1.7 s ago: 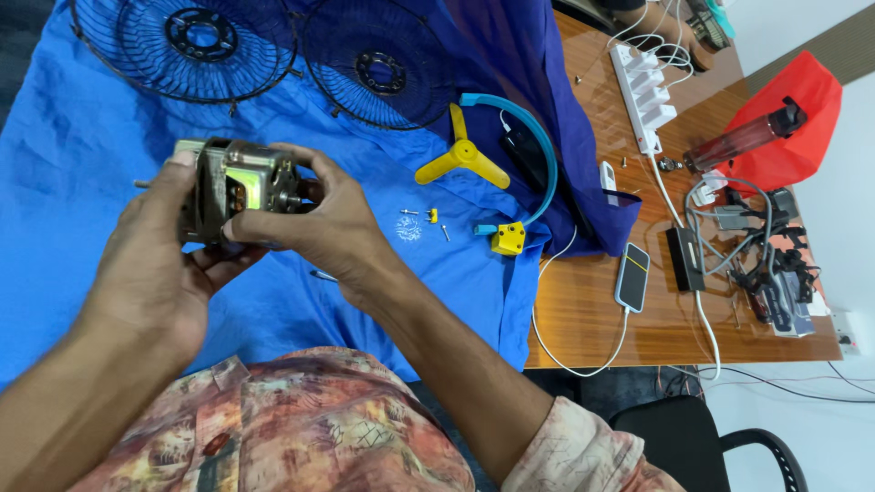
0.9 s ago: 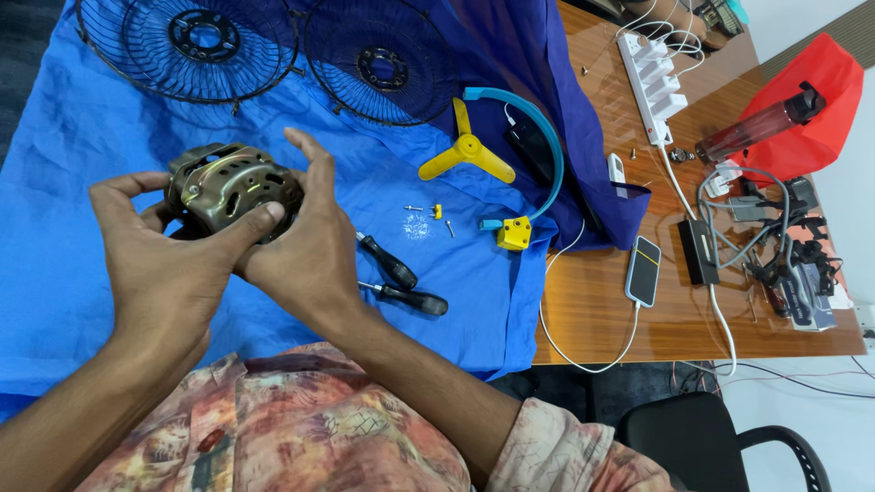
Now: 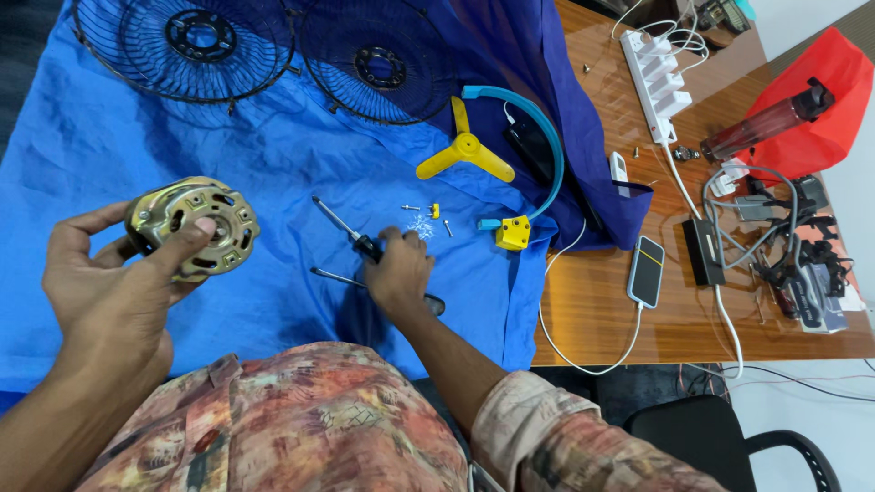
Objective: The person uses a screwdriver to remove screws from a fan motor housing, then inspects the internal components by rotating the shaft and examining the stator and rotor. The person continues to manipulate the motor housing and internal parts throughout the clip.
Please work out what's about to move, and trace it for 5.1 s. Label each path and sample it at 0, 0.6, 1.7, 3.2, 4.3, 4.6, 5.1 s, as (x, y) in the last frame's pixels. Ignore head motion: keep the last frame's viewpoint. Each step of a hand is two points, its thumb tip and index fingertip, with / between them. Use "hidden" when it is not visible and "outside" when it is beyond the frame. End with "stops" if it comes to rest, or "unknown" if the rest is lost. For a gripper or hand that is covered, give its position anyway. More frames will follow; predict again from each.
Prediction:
metal fan motor: (194, 228) (161, 220) (138, 231) (145, 226) (141, 222) (170, 257) (180, 239)
black-handled screwdriver: (362, 242) (274, 218) (257, 244) (240, 256) (279, 210) (346, 230) (352, 234)
left hand: (203, 228)/(125, 209) (183, 222)/(95, 189) (181, 235)/(105, 201) (170, 231)/(100, 189) (153, 240)/(118, 195) (160, 261)/(107, 239) (161, 259)/(125, 217)
right hand: (371, 258)/(383, 236) (296, 239)/(291, 215) (280, 257)/(289, 256) (258, 261)/(260, 274) (294, 220)/(297, 227) (351, 241)/(356, 226) (361, 246)/(368, 224)

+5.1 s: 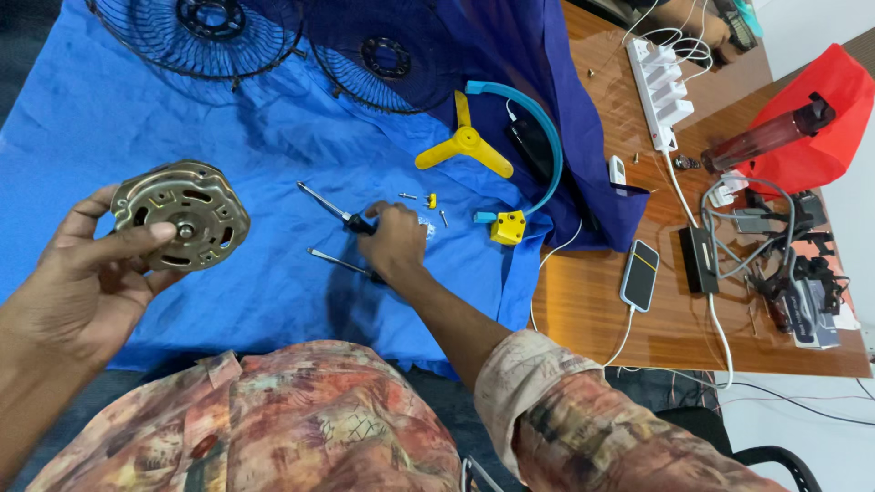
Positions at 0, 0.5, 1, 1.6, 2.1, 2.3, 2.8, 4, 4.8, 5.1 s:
metal fan motor: (180, 216) (224, 218) (265, 221) (276, 224) (267, 232) stops
long silver screw: (407, 197) (407, 197) (407, 197) (407, 197) (407, 197) (407, 197) (410, 191) (244, 192) (238, 194) (246, 201)
left hand: (160, 235)/(124, 191) (203, 251)/(160, 191) (219, 245)/(231, 222) (234, 235)/(238, 220) (225, 246)/(228, 247) (195, 245)/(206, 257) (202, 232)/(219, 256) (233, 215)/(244, 198) (233, 209)/(240, 194) (229, 216)/(239, 200)
right hand: (362, 234)/(370, 213) (221, 192)/(207, 217) (242, 256)/(293, 203) (255, 255)/(294, 216) (370, 206)/(368, 213) (410, 209)/(416, 203) (420, 200)/(419, 195) (260, 186)/(254, 220) (257, 198)/(250, 208) (262, 179)/(249, 225)

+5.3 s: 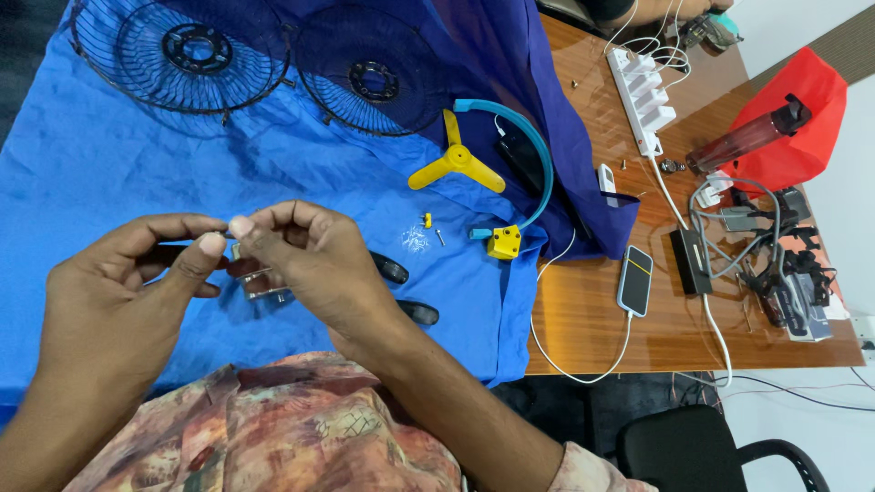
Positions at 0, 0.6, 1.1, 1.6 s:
right hand: (244, 223)/(243, 232) (239, 210)/(237, 261) (247, 216)/(236, 268) (239, 210)/(230, 263)

